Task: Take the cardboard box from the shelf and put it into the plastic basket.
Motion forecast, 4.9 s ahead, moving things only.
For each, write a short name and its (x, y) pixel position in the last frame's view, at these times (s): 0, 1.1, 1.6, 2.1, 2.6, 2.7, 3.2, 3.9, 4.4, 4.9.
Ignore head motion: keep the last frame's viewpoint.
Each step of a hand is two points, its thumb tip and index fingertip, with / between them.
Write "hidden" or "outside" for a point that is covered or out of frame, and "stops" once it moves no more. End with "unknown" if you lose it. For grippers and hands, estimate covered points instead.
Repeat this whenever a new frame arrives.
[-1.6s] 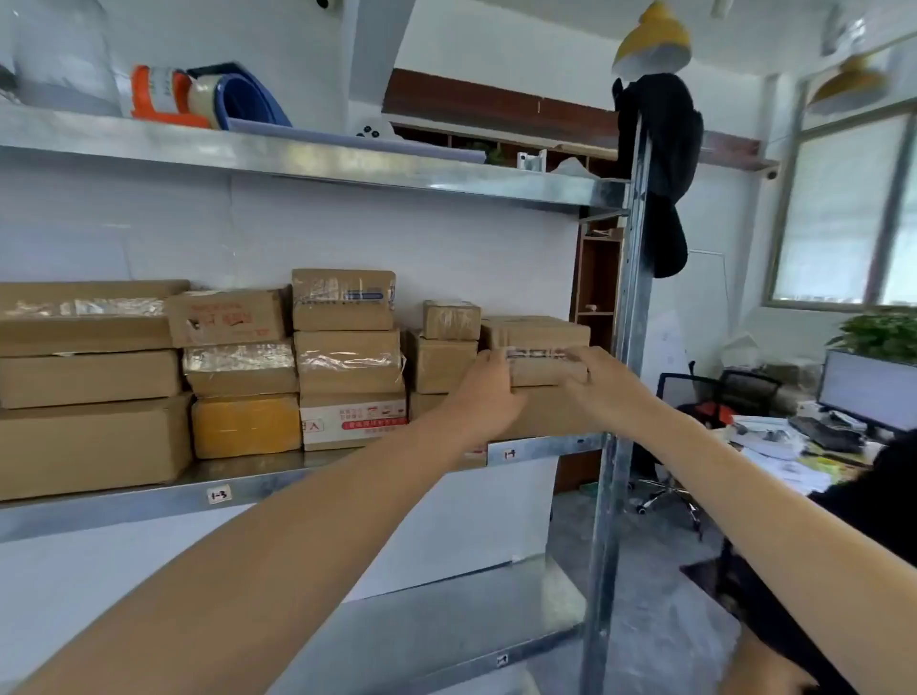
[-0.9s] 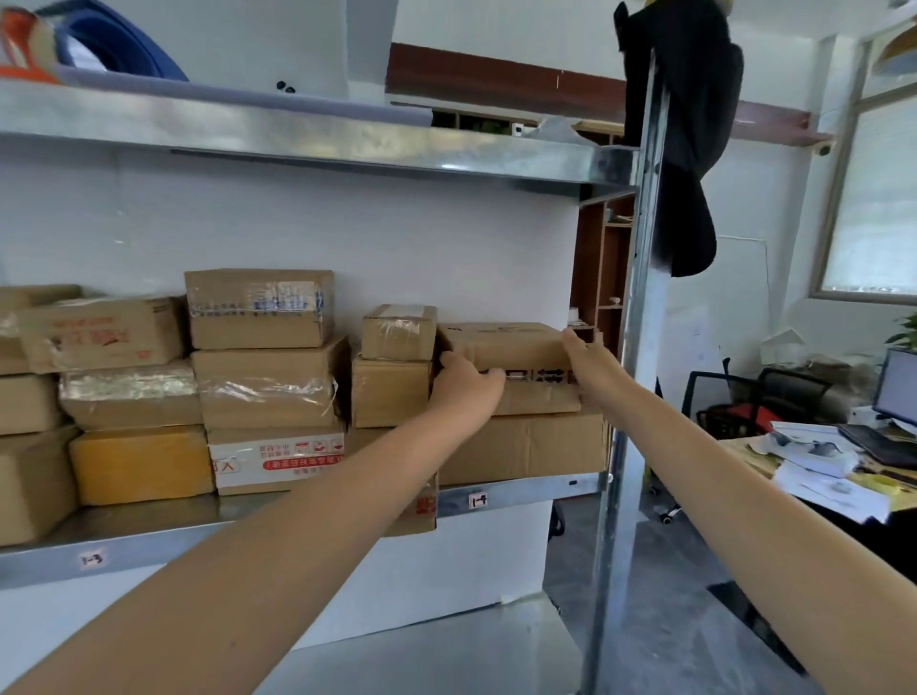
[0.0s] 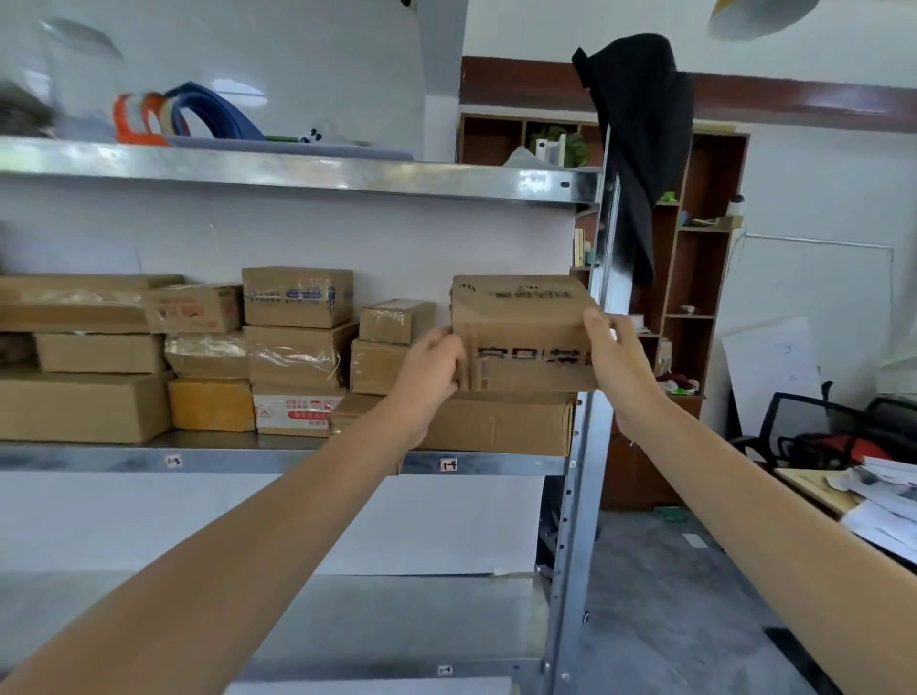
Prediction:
printed cardboard box with yellow note: (523, 334) (208, 562) outside outside outside outside outside outside outside outside
left hand: (458, 356)/(472, 339) (36, 619)/(60, 566) outside outside outside outside outside outside outside outside
right hand: (593, 310)/(592, 313) (301, 576)/(305, 542) (108, 694)/(63, 682) outside outside outside outside outside outside outside

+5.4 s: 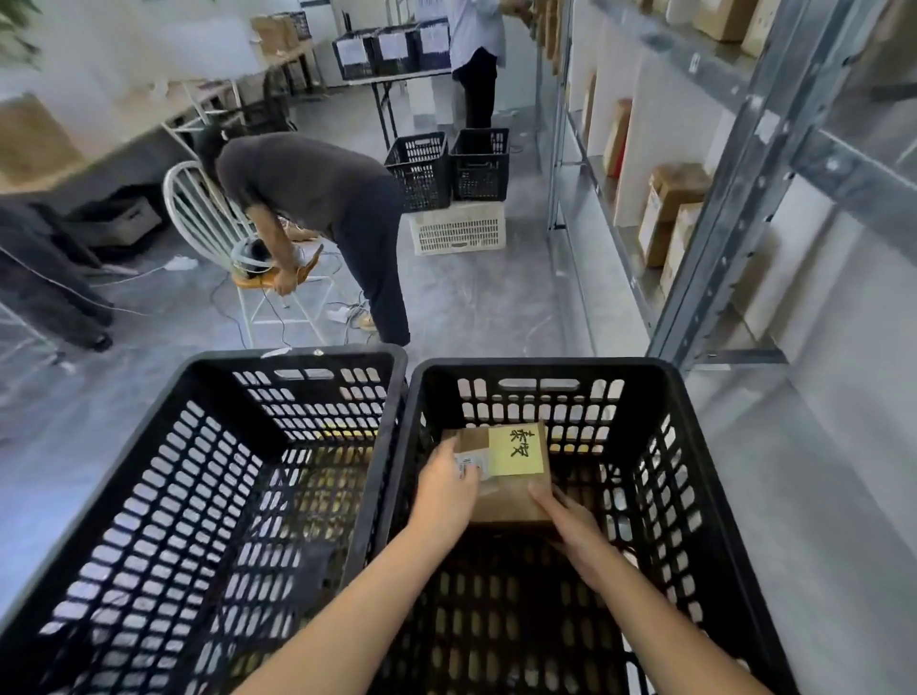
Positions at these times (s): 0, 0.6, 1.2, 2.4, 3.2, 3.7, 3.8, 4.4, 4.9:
left hand: (468, 462)/(454, 435) (498, 470)/(494, 432) (532, 689)/(544, 554) unknown
right hand: (526, 486)/(532, 486) (578, 482)/(601, 452) outside/(686, 633) unknown

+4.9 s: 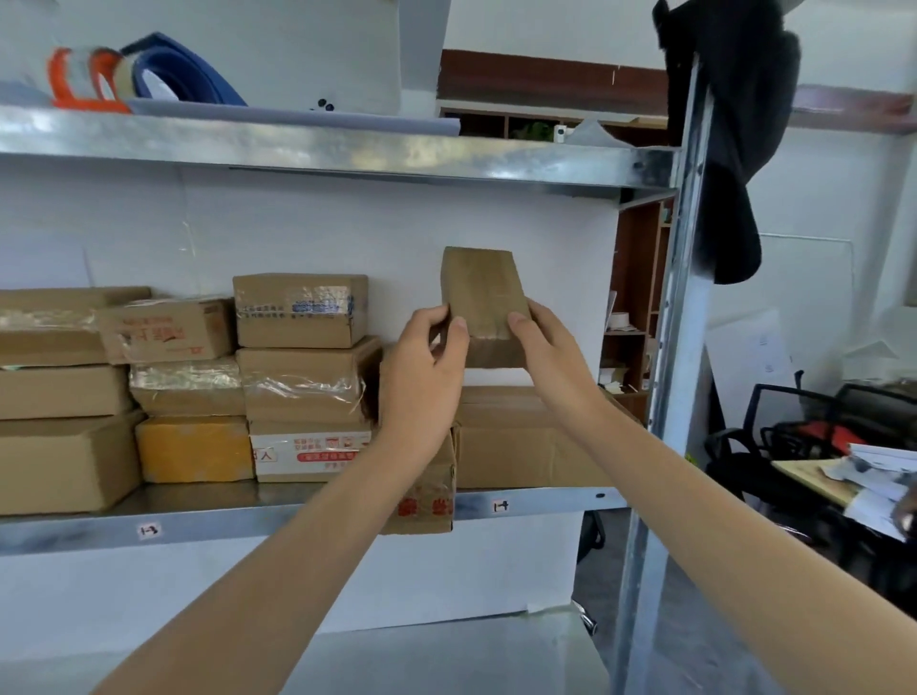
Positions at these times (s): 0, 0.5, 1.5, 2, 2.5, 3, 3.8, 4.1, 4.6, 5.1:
small cardboard box with green note: (484, 304) (537, 453) (375, 694) outside outside hidden outside outside outside outside
left hand: (459, 320)/(457, 304) (502, 497)/(497, 460) outside outside outside unknown
right hand: (514, 311)/(504, 296) (560, 478)/(559, 449) outside outside outside unknown

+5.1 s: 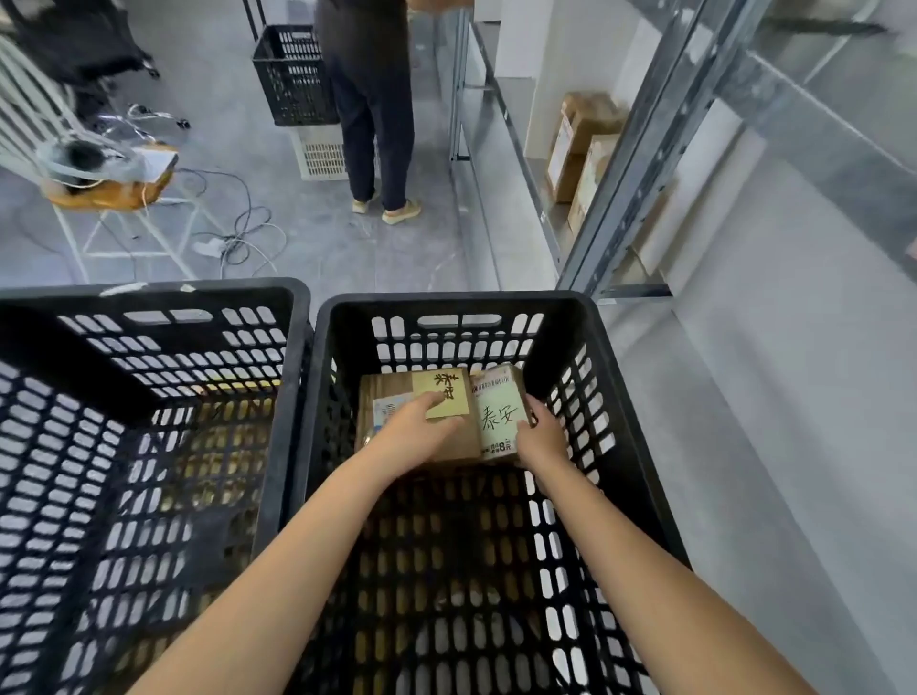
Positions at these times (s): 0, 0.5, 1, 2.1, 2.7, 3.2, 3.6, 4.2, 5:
small cardboard box with green note: (500, 413) (500, 419) (502, 431) stops
left hand: (461, 413)/(445, 387) (462, 419)/(451, 388) (485, 420)/(472, 369) unknown
right hand: (525, 421)/(524, 393) (500, 430)/(526, 424) (545, 399)/(552, 374) unknown

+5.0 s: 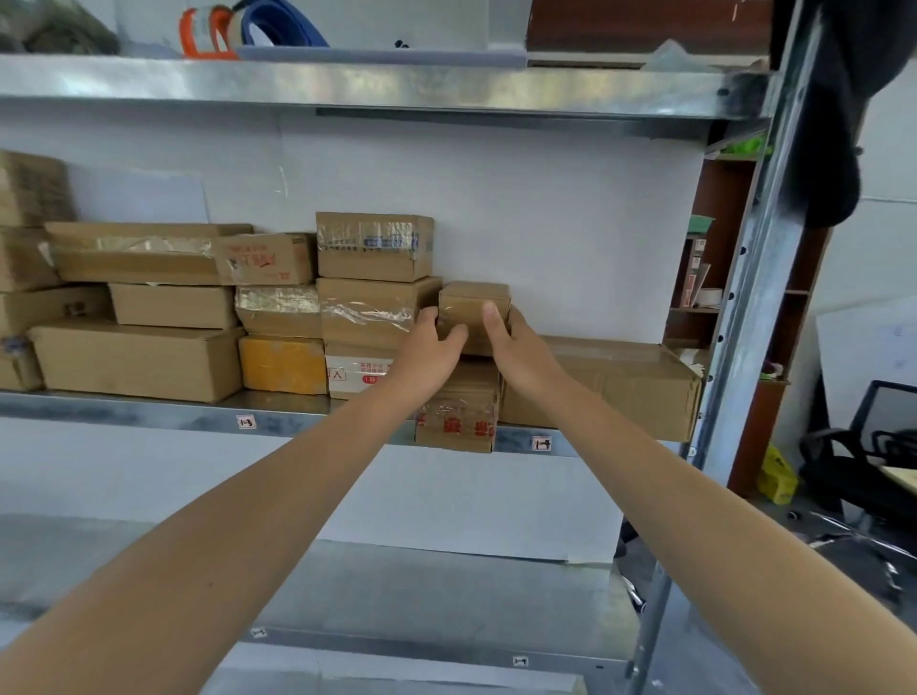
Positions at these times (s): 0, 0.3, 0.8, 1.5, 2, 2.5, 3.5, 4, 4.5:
small plain cardboard box with yellow note: (474, 317) (486, 294) (394, 319) (86, 481) outside outside hidden outside outside
left hand: (463, 323)/(451, 309) (460, 300)/(456, 291) (332, 322)/(334, 364) outside outside outside unknown
right hand: (485, 300)/(503, 301) (500, 290)/(507, 276) (451, 324)/(448, 347) (148, 497)/(126, 497) outside outside unknown

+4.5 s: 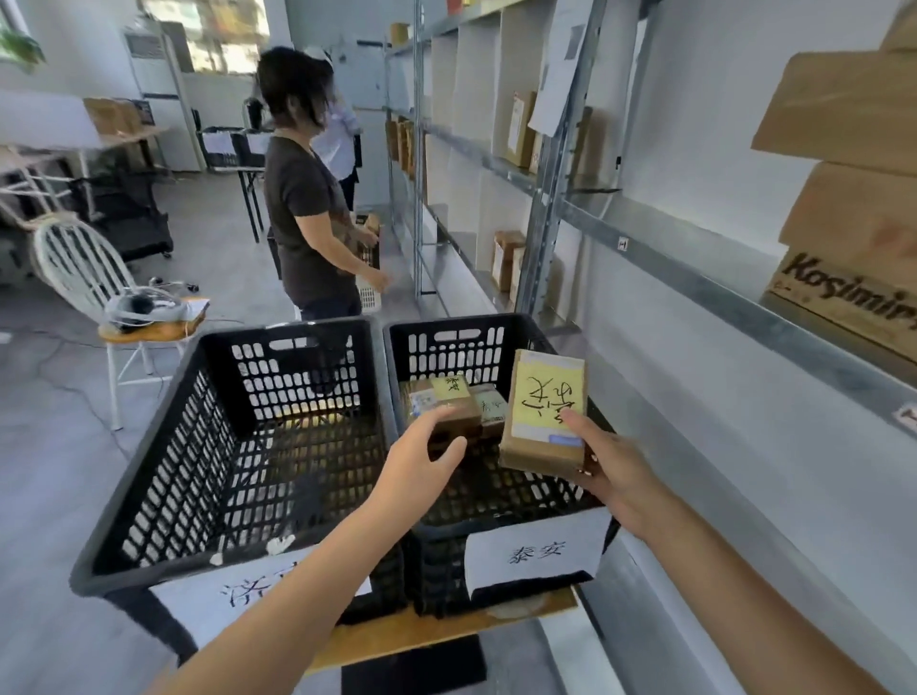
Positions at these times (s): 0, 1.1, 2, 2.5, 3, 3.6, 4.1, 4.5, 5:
small plain cardboard box with yellow note: (546, 413) (482, 410) (448, 448) (444, 451) (444, 451) (444, 451) (444, 451) (444, 451) hidden
left hand: (461, 438)/(455, 404) (436, 356)/(428, 341) (433, 360)/(423, 343) (439, 363)/(432, 348) (463, 347)/(455, 324) (527, 398)/(517, 356) (646, 480)/(637, 405) outside/(858, 576) unknown
right hand: (559, 417)/(549, 424) (487, 405)/(481, 390) (452, 430)/(465, 438) (485, 402)/(485, 401) (506, 346)/(509, 325) (567, 386)/(575, 346) (695, 479)/(723, 418) outside unknown

